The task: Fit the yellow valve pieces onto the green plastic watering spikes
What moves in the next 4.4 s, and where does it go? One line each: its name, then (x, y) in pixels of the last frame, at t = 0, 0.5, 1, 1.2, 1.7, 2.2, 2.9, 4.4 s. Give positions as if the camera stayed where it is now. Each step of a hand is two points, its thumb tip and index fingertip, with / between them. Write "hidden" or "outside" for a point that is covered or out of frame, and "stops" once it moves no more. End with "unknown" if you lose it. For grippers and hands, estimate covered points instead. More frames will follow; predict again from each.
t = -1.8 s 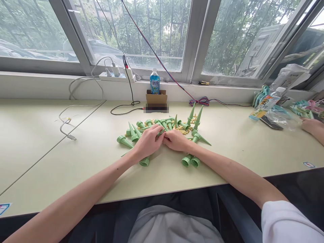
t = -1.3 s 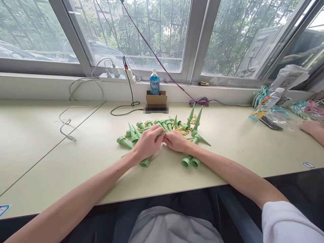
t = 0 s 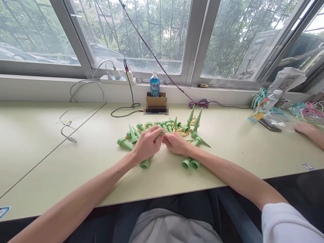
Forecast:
green plastic watering spike: (160, 135) (159, 132) (156, 128) (156, 127) (154, 127) (160, 129) (183, 113) (180, 106)
left hand: (162, 135)/(165, 136) (163, 132)/(163, 134) (161, 131)/(159, 132) (160, 128)/(158, 133) (158, 125)/(159, 128) (162, 129)/(159, 135) (166, 134)/(167, 134) (172, 145)/(172, 148)
right hand: (162, 138)/(163, 143) (161, 136)/(163, 140) (160, 134)/(166, 140) (160, 134)/(166, 140) (158, 136)/(163, 137) (160, 135)/(162, 134) (180, 116)/(181, 116) (178, 105)/(182, 109)

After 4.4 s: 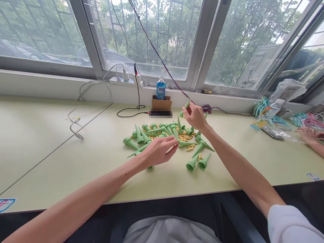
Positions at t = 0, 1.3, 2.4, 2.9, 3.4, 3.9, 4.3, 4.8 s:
green plastic watering spike: hidden hidden (167, 126) (175, 119) (168, 130) (168, 129) (170, 129) (169, 134)
left hand: (177, 146)/(177, 149) (177, 148)/(176, 153) (176, 149)/(174, 155) (174, 143)/(173, 148) (170, 136)/(168, 129) (170, 135)/(170, 122) (171, 136)/(171, 126) (173, 139)/(172, 130)
right hand: (184, 109)/(187, 112) (177, 119)/(179, 120) (169, 130)/(167, 127) (171, 121)/(172, 117) (170, 129)/(172, 128) (173, 129)/(170, 129) (178, 124)/(176, 124) (182, 134)/(180, 137)

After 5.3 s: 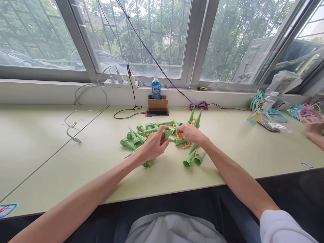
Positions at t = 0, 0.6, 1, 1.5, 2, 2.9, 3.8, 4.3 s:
green plastic watering spike: (167, 136) (167, 137) (166, 138) (163, 135) (162, 134) stops
small yellow valve piece: hidden hidden (177, 133) (172, 127) (168, 129) (166, 131) (166, 133) (164, 131)
left hand: (170, 140)/(170, 131) (170, 140)/(171, 132) (171, 139)/(169, 132) (168, 135)/(163, 129) (169, 133)/(161, 130) (167, 135)/(163, 130) (168, 136)/(163, 130) (167, 132)/(162, 128)
right hand: (182, 135)/(180, 137) (181, 137)/(179, 138) (181, 136)/(177, 136) (173, 127)/(171, 127) (169, 127)/(168, 128) (167, 128)/(167, 130) (167, 129)/(166, 132) (166, 130)/(164, 131)

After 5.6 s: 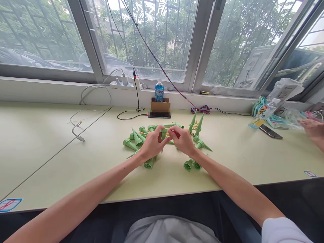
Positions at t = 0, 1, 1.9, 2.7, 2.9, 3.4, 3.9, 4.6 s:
left hand: (170, 138)/(166, 132) (169, 138)/(163, 139) (169, 137)/(164, 138) (171, 141)/(167, 136) (170, 141)/(166, 136) (169, 140)/(164, 138) (169, 140)/(164, 139) (168, 138)/(163, 136)

